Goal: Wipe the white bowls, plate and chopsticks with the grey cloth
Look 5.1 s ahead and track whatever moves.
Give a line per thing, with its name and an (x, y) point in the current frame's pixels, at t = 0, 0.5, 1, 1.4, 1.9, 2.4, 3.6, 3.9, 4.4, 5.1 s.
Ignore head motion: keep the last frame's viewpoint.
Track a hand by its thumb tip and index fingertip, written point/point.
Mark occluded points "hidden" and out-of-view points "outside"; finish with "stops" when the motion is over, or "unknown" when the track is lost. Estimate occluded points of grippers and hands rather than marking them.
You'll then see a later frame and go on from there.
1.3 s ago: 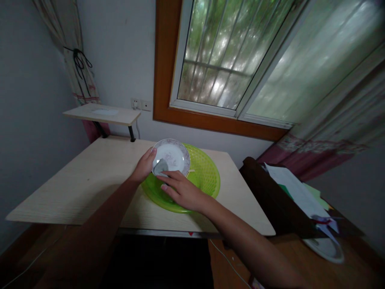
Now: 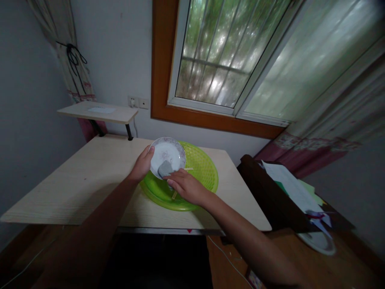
white patterned plate: (167, 158) (168, 159) (169, 166) (172, 166) (173, 161) (174, 160) (170, 162) (170, 161) (170, 159) (171, 166)
grey cloth: (165, 169) (178, 165) (175, 148) (164, 154) (161, 165) (161, 166) (178, 166) (160, 171) (165, 175) (180, 152)
left hand: (154, 146)/(158, 146) (154, 146)/(159, 146) (160, 150)/(166, 151) (163, 150)/(168, 151) (166, 156)/(166, 148) (164, 155)/(165, 148) (160, 150)/(162, 147) (160, 148)/(162, 147) (158, 147)/(161, 147) (162, 150)/(166, 149)
right hand: (168, 182)/(162, 180) (180, 169)/(179, 174) (179, 164)/(174, 156) (164, 170)/(159, 162) (160, 179)/(155, 168) (161, 171)/(156, 161) (184, 173)/(181, 173) (171, 181)/(158, 178) (177, 180)/(164, 184) (186, 163)/(179, 159)

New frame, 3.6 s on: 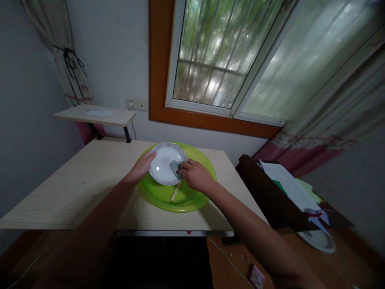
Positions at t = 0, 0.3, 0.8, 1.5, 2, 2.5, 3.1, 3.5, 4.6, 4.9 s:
white patterned plate: (168, 164) (168, 163) (168, 161) (169, 167) (172, 168) (169, 167) (170, 161) (171, 159) (174, 148) (170, 148)
grey cloth: (176, 168) (159, 172) (163, 176) (178, 154) (160, 156) (179, 157) (171, 172) (175, 171) (165, 162) (165, 162)
left hand: (158, 152)/(160, 149) (158, 150)/(160, 149) (156, 149)/(159, 149) (160, 152)/(164, 151) (164, 155)/(169, 154) (160, 152)/(164, 152) (158, 150)/(160, 149) (159, 154)/(159, 148) (159, 138)/(162, 138) (156, 138)/(159, 138)
right hand: (182, 174)/(179, 174) (170, 183)/(156, 180) (176, 182)/(163, 186) (184, 164)/(178, 161) (166, 170)/(158, 164) (181, 166)/(179, 165) (174, 180)/(173, 174) (180, 179)/(180, 179) (164, 176)/(164, 165) (164, 176)/(164, 165)

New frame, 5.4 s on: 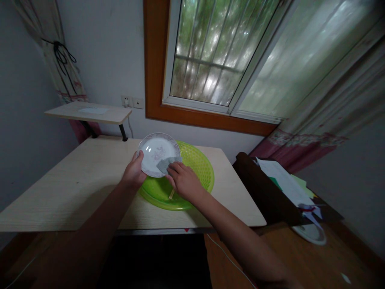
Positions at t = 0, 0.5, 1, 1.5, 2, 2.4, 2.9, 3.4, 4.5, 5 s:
white patterned plate: (159, 155) (159, 157) (160, 157) (163, 158) (162, 158) (163, 159) (164, 160) (165, 164) (167, 166) (170, 167)
grey cloth: (167, 165) (166, 168) (155, 172) (176, 163) (150, 173) (170, 174) (157, 181) (176, 160) (172, 174) (155, 167)
left hand: (143, 150)/(146, 146) (144, 153)/(147, 146) (145, 153)/(148, 148) (148, 153)/(151, 148) (147, 153)/(151, 149) (148, 153)/(152, 148) (148, 154)/(153, 150) (152, 155)/(156, 152) (151, 154)/(159, 153) (154, 154)/(165, 155)
right hand: (165, 177)/(166, 171) (170, 178)/(167, 173) (157, 191)/(154, 177) (172, 178)/(173, 171) (153, 186)/(146, 177) (172, 174)/(170, 176) (163, 186)/(156, 186) (175, 166)/(176, 163) (176, 177)/(174, 176) (158, 178)/(150, 172)

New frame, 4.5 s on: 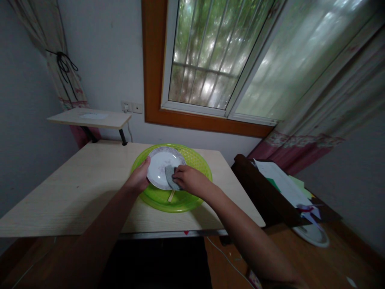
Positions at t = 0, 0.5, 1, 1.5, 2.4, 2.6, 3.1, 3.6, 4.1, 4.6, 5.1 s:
grey cloth: (171, 177) (153, 170) (170, 157) (155, 175) (176, 164) (169, 177) (155, 163) (175, 163) (155, 175) (169, 155) (163, 176)
right hand: (174, 180)/(172, 179) (156, 180)/(149, 175) (172, 168)/(171, 164) (160, 184)/(156, 184) (180, 170)/(178, 172) (175, 182)/(169, 183) (157, 173)/(151, 164) (180, 171)/(174, 170) (160, 179)/(148, 177) (175, 164)/(170, 160) (168, 184)/(163, 186)

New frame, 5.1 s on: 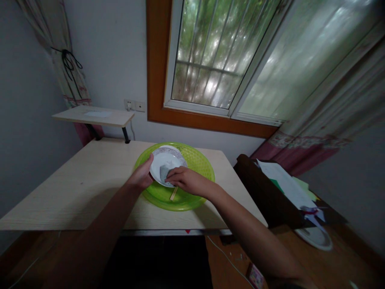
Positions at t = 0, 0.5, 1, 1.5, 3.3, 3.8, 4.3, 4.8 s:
grey cloth: (165, 175) (159, 157) (179, 167) (153, 171) (169, 151) (173, 178) (162, 161) (179, 173)
right hand: (171, 183)/(165, 185) (159, 161)/(156, 158) (183, 171)/(179, 171) (155, 174)/(152, 172) (172, 155)/(169, 156) (176, 181)/(171, 180) (162, 159)/(159, 159) (183, 173)/(179, 173)

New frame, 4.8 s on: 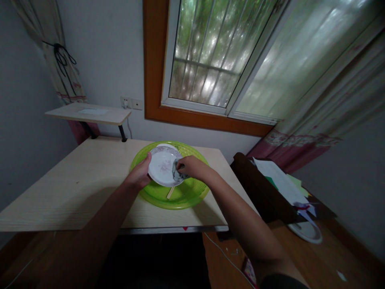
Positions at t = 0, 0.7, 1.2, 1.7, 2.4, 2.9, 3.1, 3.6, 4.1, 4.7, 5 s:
white patterned plate: (166, 166) (170, 170) (164, 163) (162, 161) (168, 160) (167, 165) (168, 165) (176, 159) (175, 159) (170, 163) (169, 160)
grey cloth: (177, 171) (161, 157) (176, 166) (189, 165) (181, 181) (180, 184) (181, 184) (185, 179) (185, 179) (181, 182) (181, 180)
right hand: (181, 171)/(177, 171) (161, 158)/(157, 157) (182, 167)/(178, 167) (192, 160)/(191, 157) (177, 163)/(175, 160) (179, 163)/(178, 168) (180, 162)/(178, 166) (189, 157)/(186, 157) (187, 157)/(186, 159) (179, 166)/(179, 161) (177, 169)/(176, 161)

